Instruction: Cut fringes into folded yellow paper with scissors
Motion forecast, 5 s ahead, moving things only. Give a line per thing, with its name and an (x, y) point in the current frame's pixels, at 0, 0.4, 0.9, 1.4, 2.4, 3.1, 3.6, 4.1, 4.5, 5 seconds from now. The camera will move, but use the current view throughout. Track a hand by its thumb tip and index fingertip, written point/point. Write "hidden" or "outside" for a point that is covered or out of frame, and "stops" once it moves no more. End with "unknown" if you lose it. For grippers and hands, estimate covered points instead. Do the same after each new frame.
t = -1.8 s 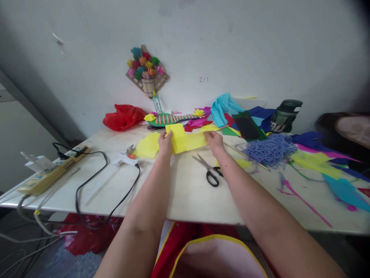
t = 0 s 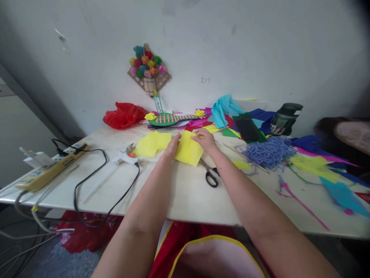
folded yellow paper: (189, 148) (190, 148) (188, 139) (188, 139) (193, 142) (196, 134) stops
left hand: (182, 133)/(189, 136) (190, 142)/(190, 137) (187, 138)/(186, 134) (187, 140)/(185, 135) (191, 143)/(192, 139) (189, 136)/(189, 133) (182, 134)/(185, 134) (186, 134)/(190, 132) stops
right hand: (192, 137)/(196, 139) (192, 137)/(195, 132) (195, 142)/(194, 134) (192, 143)/(192, 136) (196, 137)/(197, 135) (202, 132)/(204, 129) (202, 132)/(204, 129) (203, 132)/(205, 130) (201, 133)/(203, 131) (200, 134)/(202, 131)

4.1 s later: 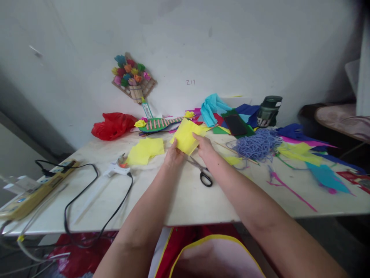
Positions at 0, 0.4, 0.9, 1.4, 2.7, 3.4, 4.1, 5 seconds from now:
folded yellow paper: (187, 136) (186, 137) (185, 138) (184, 139) (165, 136) (167, 137) (168, 135) (174, 137)
black-handled scissors: (203, 171) (203, 171) (203, 171) (203, 171) (203, 171) (199, 165) (192, 155) (194, 130)
left hand: (177, 138)/(180, 135) (179, 139)/(180, 135) (177, 139)/(176, 137) (178, 138)/(177, 136) (157, 137)/(156, 136) (159, 138)/(156, 136) (160, 137)/(158, 134) (165, 138)/(164, 134)
right hand: (192, 134)/(194, 131) (191, 134)/(193, 132) (190, 136)/(191, 133) (189, 137)/(190, 132) (190, 152)/(190, 152) (199, 164)/(203, 163) (198, 158)/(195, 156) (188, 130)/(192, 130)

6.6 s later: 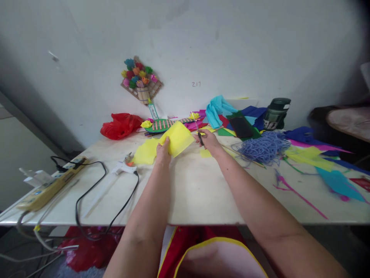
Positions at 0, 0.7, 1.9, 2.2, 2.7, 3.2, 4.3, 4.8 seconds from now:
folded yellow paper: (177, 138) (174, 138) (181, 138) (168, 138) (181, 139) (184, 141) (179, 135) (169, 137)
black-handled scissors: (199, 134) (195, 141) (205, 132) (210, 136) (205, 131) (203, 132) (202, 134) (194, 139)
yellow paper offcut: hidden hidden hidden (191, 138) (191, 151) stops
left hand: (170, 137)/(169, 135) (166, 137)/(165, 133) (167, 140)/(168, 139) (158, 139)/(158, 138) (172, 136)/(172, 136) (174, 137)/(175, 137) (184, 136)/(183, 130) (172, 136)/(171, 130)
right hand: (193, 135)/(197, 133) (193, 145)/(192, 146) (199, 132)/(202, 129) (204, 139)/(206, 136) (197, 133)/(200, 131) (196, 136)/(200, 132) (194, 135)/(199, 133) (188, 137)/(189, 139)

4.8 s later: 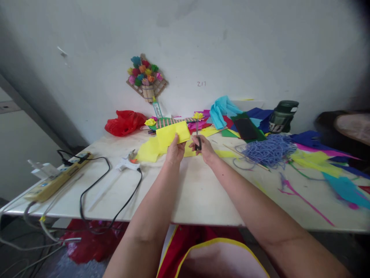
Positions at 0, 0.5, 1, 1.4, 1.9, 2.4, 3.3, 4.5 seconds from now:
black-handled scissors: (198, 139) (187, 145) stops
left hand: (177, 134)/(175, 129) (169, 134)/(167, 129) stops
right hand: (192, 137)/(193, 138) (183, 147)/(183, 148) (183, 148)/(184, 149) (183, 149)/(184, 149) (182, 149)/(184, 150) (183, 149)/(184, 149) (185, 145)/(185, 149) (183, 148)/(183, 148)

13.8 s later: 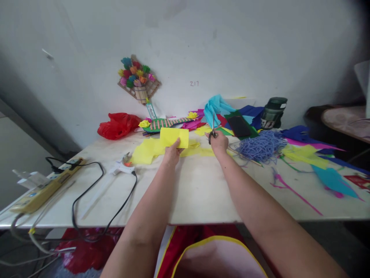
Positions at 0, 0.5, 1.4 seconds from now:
black-handled scissors: (213, 131) (214, 141) (213, 141)
right hand: (208, 133)/(212, 133) (216, 145)/(218, 143) (218, 138)/(216, 137)

